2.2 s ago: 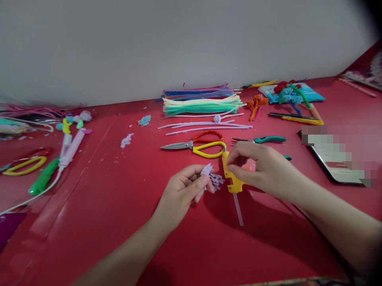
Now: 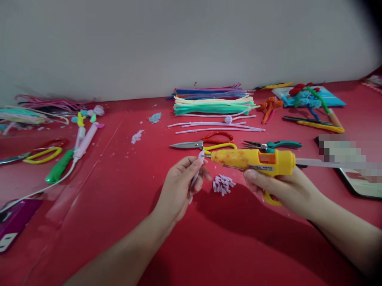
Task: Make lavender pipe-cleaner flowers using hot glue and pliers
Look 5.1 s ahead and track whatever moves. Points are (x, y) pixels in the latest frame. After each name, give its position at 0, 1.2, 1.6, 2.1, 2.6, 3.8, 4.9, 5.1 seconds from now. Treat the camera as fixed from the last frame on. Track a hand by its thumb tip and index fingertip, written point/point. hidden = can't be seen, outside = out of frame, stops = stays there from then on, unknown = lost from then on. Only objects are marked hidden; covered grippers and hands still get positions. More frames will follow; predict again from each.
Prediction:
lavender pipe-cleaner flower with stem: (199, 161) (200, 161) (198, 160) (201, 162) (204, 164) (219, 173) (222, 177) (222, 178)
yellow hot glue gun: hidden (255, 164) (243, 162) (247, 171) (251, 175) stops
left hand: (203, 160)/(202, 169) (202, 160)/(203, 168) (201, 159)/(202, 167) (204, 160)/(207, 167) (206, 162)/(208, 169) (220, 174)/(222, 183) (223, 181)/(222, 187) (223, 182)/(221, 187)

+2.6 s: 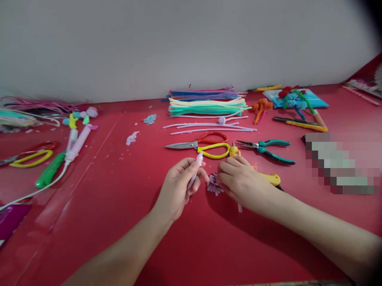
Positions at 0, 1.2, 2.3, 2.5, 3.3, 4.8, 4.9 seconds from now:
lavender pipe-cleaner flower with stem: (198, 163) (213, 171) (215, 175) (215, 176) stops
left hand: (200, 161)/(202, 168) (214, 172)/(216, 181) (216, 179)/(216, 184) (216, 179)/(215, 185) (216, 180)/(217, 184) (217, 181)/(218, 189) (217, 180)/(218, 188)
right hand: (221, 181)/(223, 184) (224, 172)/(225, 174) (226, 174)/(226, 179) (227, 176)/(228, 180) (226, 176)/(226, 181) stops

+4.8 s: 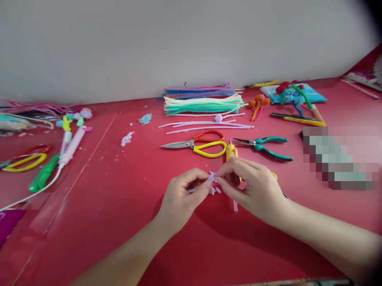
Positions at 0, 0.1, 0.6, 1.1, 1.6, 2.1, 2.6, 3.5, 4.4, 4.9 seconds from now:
lavender pipe-cleaner flower with stem: (211, 179) (211, 179) (198, 171) (190, 167) (187, 165) (187, 166) (187, 166) (187, 165) (190, 167) (194, 168)
yellow hot glue gun: (235, 165) (235, 165) (236, 168) (242, 153) (244, 166) (243, 165) (241, 165) (238, 173) (230, 159) (230, 159)
left hand: (212, 182)/(213, 189) (212, 181)/(213, 188) (198, 172)/(204, 179) (190, 167)/(196, 172) (186, 167)/(188, 174) (186, 166)/(189, 174) (186, 167)/(188, 175) (187, 166)/(189, 173) (189, 167)/(195, 173) (192, 168)/(197, 176)
right hand: (222, 178)/(219, 183) (222, 178)/(219, 182) (248, 175)/(244, 162) (244, 167)/(240, 159) (236, 181)/(232, 185) (236, 182)/(245, 190) (234, 183)/(246, 191) (226, 189)/(241, 192) (227, 180)/(227, 182) (221, 177)/(213, 181)

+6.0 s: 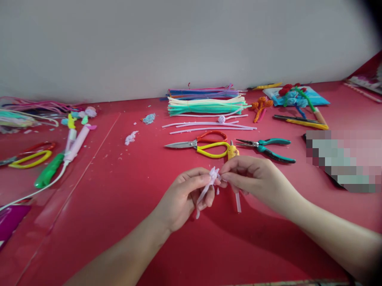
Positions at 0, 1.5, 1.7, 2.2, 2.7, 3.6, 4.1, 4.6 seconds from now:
lavender pipe-cleaner flower with stem: (212, 176) (215, 178) (214, 178) (214, 177) (214, 178) (204, 173) (199, 169) (200, 167)
yellow hot glue gun: (235, 158) (235, 158) (235, 158) (235, 158) (235, 158) (238, 168) (240, 165) (255, 169)
left hand: (210, 176)/(217, 186) (213, 177)/(215, 189) (214, 177)/(216, 189) (220, 181)/(220, 189) (217, 181)/(217, 190) (202, 176)/(209, 183) (197, 172)/(199, 181) (201, 167)/(206, 176)
right hand: (224, 176)/(223, 180) (226, 176)/(225, 183) (225, 177)/(224, 182) (227, 177)/(223, 178) (226, 181)/(222, 182) (258, 178)/(249, 171) (251, 178)/(245, 168) (249, 182)/(238, 185)

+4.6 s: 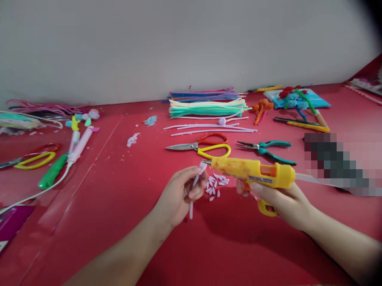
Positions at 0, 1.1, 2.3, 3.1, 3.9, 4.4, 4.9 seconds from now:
lavender pipe-cleaner flower with stem: (201, 169) (200, 168) (199, 163) (202, 163) (212, 175) (217, 182) (216, 182)
yellow hot glue gun: (255, 172) (255, 173) (252, 160) (247, 165) stops
left hand: (202, 169)/(207, 178) (200, 169)/(205, 177) (197, 163)/(206, 169) (203, 166)/(204, 177) (212, 175)/(215, 189) (217, 183)/(218, 196) (216, 181)/(220, 195)
right hand: (249, 185)/(238, 187) (248, 183)/(254, 197) (253, 172)/(249, 166) (225, 185)/(225, 187) (230, 178)/(224, 167) (231, 181)/(227, 175) (228, 182)/(225, 177)

